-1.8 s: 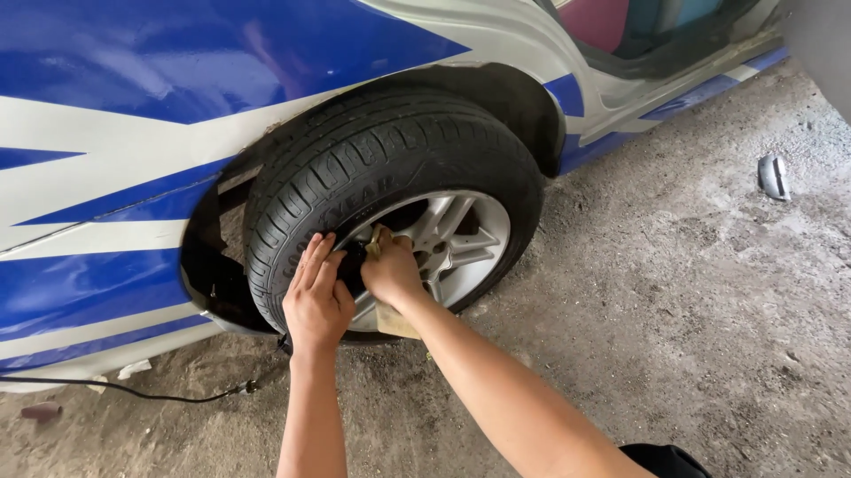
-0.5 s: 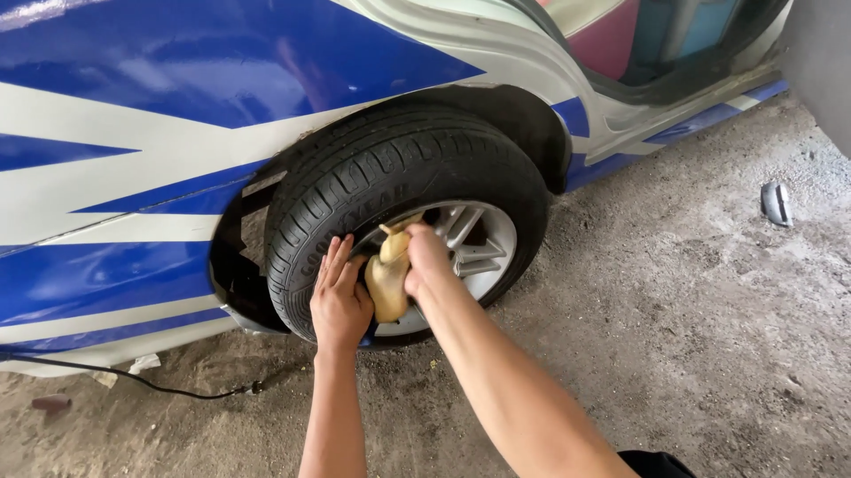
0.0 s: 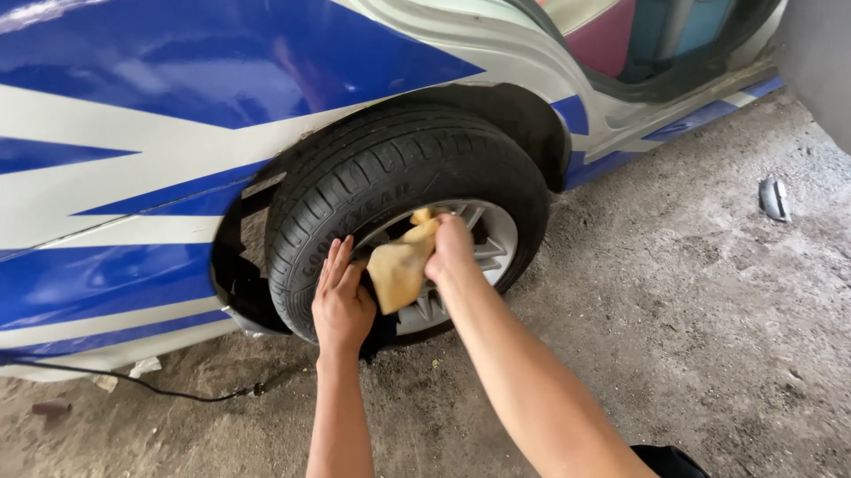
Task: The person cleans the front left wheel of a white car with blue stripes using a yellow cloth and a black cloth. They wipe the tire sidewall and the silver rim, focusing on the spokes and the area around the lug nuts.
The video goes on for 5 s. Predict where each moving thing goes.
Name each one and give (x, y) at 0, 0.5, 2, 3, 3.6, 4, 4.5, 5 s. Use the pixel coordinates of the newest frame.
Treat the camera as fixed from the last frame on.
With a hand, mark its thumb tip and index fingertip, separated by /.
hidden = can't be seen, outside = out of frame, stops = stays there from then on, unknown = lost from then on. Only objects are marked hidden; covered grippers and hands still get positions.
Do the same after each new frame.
yellow cloth: (400, 264) (387, 266) (434, 335) (426, 277) (369, 247) (340, 233) (303, 229) (318, 285)
black cloth: (378, 325) (368, 281) (371, 290) (369, 318) (388, 346) (396, 317) (381, 300) (460, 245)
left hand: (353, 282)/(367, 266) (350, 290)/(368, 274) (347, 288)/(365, 275) (337, 287)/(351, 262) (374, 303)/(382, 282) (358, 266)/(362, 251) (339, 256)/(338, 247) (296, 258)/(277, 261)
right hand: (432, 217)/(424, 214) (379, 277)/(377, 248) (398, 297)/(392, 236) (395, 244)/(392, 224) (362, 234)/(354, 222) (362, 201)/(374, 200) (370, 261)/(377, 258) (430, 166)/(446, 168)

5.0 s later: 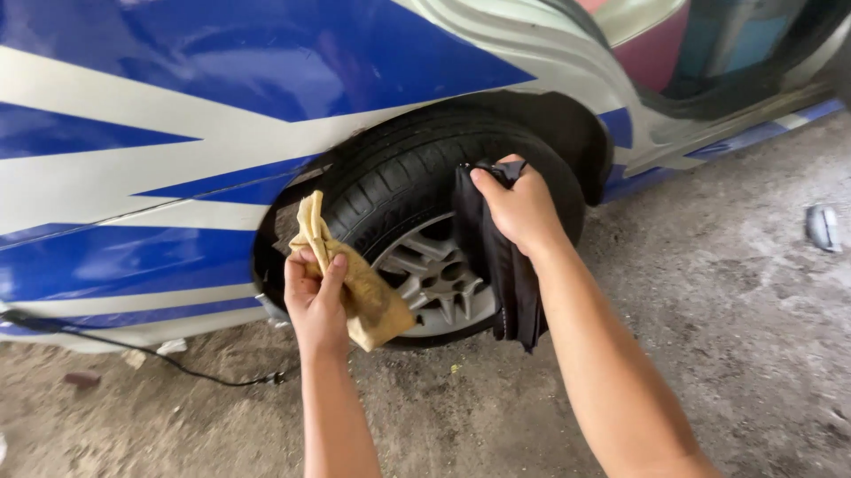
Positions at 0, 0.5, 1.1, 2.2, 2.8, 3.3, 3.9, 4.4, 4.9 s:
yellow cloth: (356, 289) (358, 291) (340, 318) (352, 321) (352, 318) (356, 310) (342, 321) (349, 316) (361, 312)
black cloth: (499, 259) (446, 272) (416, 318) (397, 309) (405, 268) (428, 336) (431, 338) (416, 275) (412, 296)
left hand: (337, 261)/(319, 262) (329, 273)/(327, 249) (302, 281)/(310, 275) (323, 283)/(331, 287) (333, 278)/(343, 279) (344, 269)/(357, 266) (324, 279)/(337, 273) (330, 279)/(341, 277) (341, 273)/(350, 273)
right hand: (475, 178)/(490, 180) (439, 228)/(441, 224) (425, 265)/(436, 267) (399, 272)/(406, 255) (402, 271)/(407, 256) (411, 300)/(407, 248) (413, 298)/(417, 248) (406, 274)/(421, 259) (403, 275)/(423, 257)

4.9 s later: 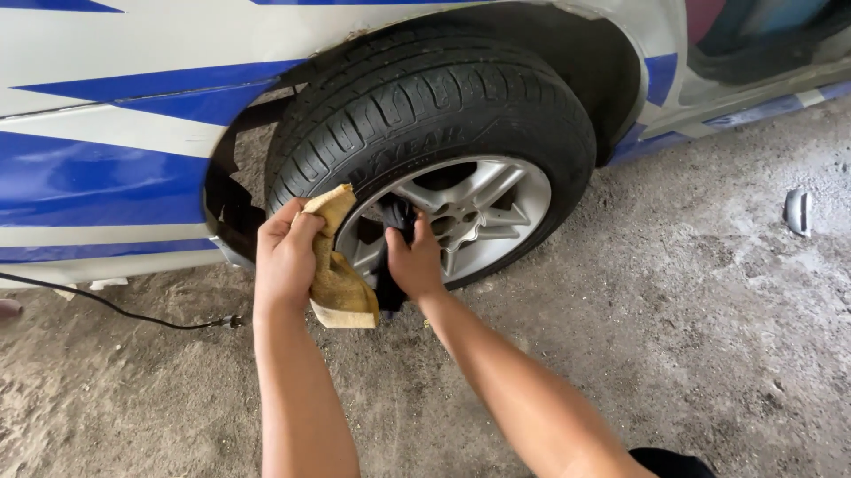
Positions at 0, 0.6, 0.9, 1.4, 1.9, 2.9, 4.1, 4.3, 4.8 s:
yellow cloth: (334, 270) (342, 258) (334, 267) (343, 269) (348, 279) (333, 294) (325, 285) stops
black cloth: (391, 252) (395, 250) (395, 288) (400, 299) (376, 281) (384, 276) (364, 268) (376, 270) (376, 267)
left hand: (312, 222)/(323, 223) (318, 212)/(329, 214) (310, 216)/(320, 219) (328, 223)/(340, 215) (340, 224)/(312, 193) (338, 231)/(314, 187) (335, 227)/(318, 186) (333, 228)/(318, 186) (330, 220)/(317, 181)
right hand: (384, 229)/(406, 209) (382, 258)/(394, 235) (388, 251)/(384, 202) (380, 259)/(385, 207) (356, 236)/(387, 202) (364, 237)/(389, 207) (382, 217)/(401, 210) (396, 222)/(429, 219) (405, 211)/(424, 220)

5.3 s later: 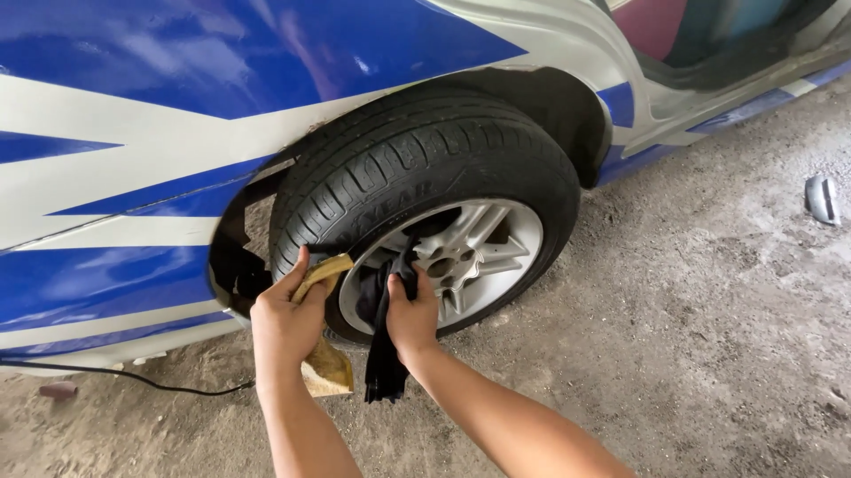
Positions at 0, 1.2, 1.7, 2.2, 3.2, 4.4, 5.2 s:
yellow cloth: (326, 351) (333, 349) (334, 342) (344, 354) (350, 348) (350, 357) (358, 348)
black cloth: (380, 325) (372, 327) (366, 336) (371, 339) (392, 349) (409, 276) (416, 270)
left hand: (325, 287)/(308, 252) (331, 287)/(310, 249) (328, 283)/(310, 249) (346, 284)/(317, 249) (351, 285)/(320, 248) (356, 290)/(320, 251) (360, 284)/(321, 248)
right hand: (392, 273)/(405, 265) (362, 270)/(393, 264) (344, 291)/(359, 279) (349, 272)/(379, 272) (357, 289)/(373, 284) (430, 300)/(417, 271) (414, 304)/(419, 294)

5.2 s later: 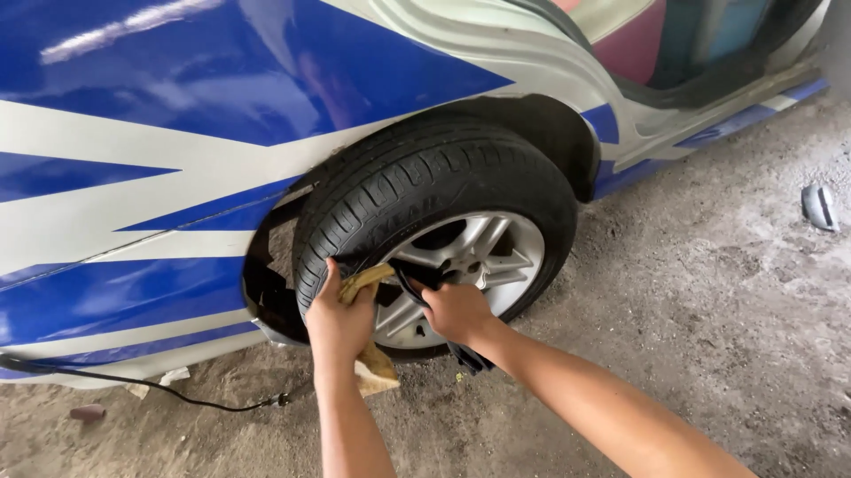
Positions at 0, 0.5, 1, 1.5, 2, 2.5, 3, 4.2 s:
yellow cloth: (374, 351) (388, 346) (385, 346) (391, 341) (394, 347) (393, 355) (387, 351) (371, 354)
black cloth: (425, 281) (466, 383) (452, 277) (448, 316) (445, 332) (458, 350) (430, 323) (432, 313)
right hand: (425, 313)/(430, 305) (444, 350)/(455, 351) (450, 300)/(454, 282) (438, 282)/(434, 288) (433, 295)/(438, 294) (439, 299)/(450, 281) (426, 279)/(443, 270) (438, 273)/(436, 273)

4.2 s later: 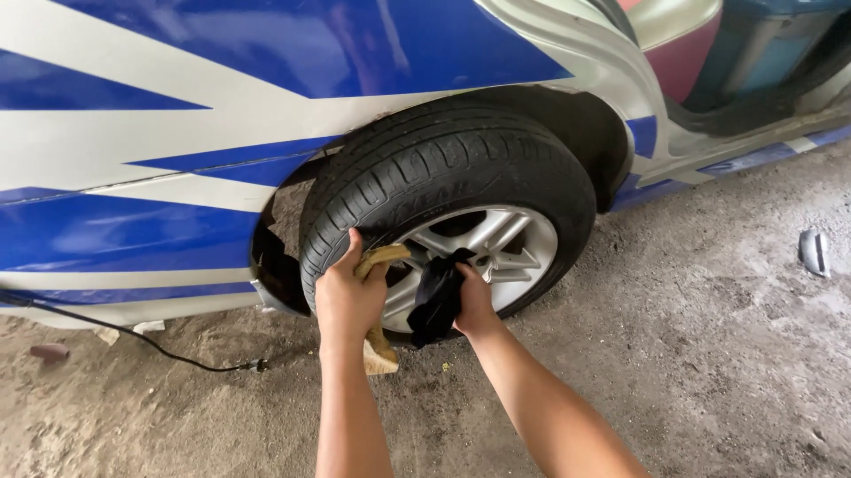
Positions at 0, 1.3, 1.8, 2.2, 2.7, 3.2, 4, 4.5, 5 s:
black cloth: (436, 299) (446, 306) (458, 270) (442, 323) (450, 355) (444, 317) (435, 315) (454, 271) (447, 274)
right hand: (449, 259)/(445, 260) (447, 265)/(441, 273) (450, 285)/(455, 256) (445, 281)/(455, 264) (432, 309)/(441, 307) (448, 265)/(464, 260) (440, 263)/(454, 266) (446, 286)/(455, 260) (444, 289)/(457, 257)

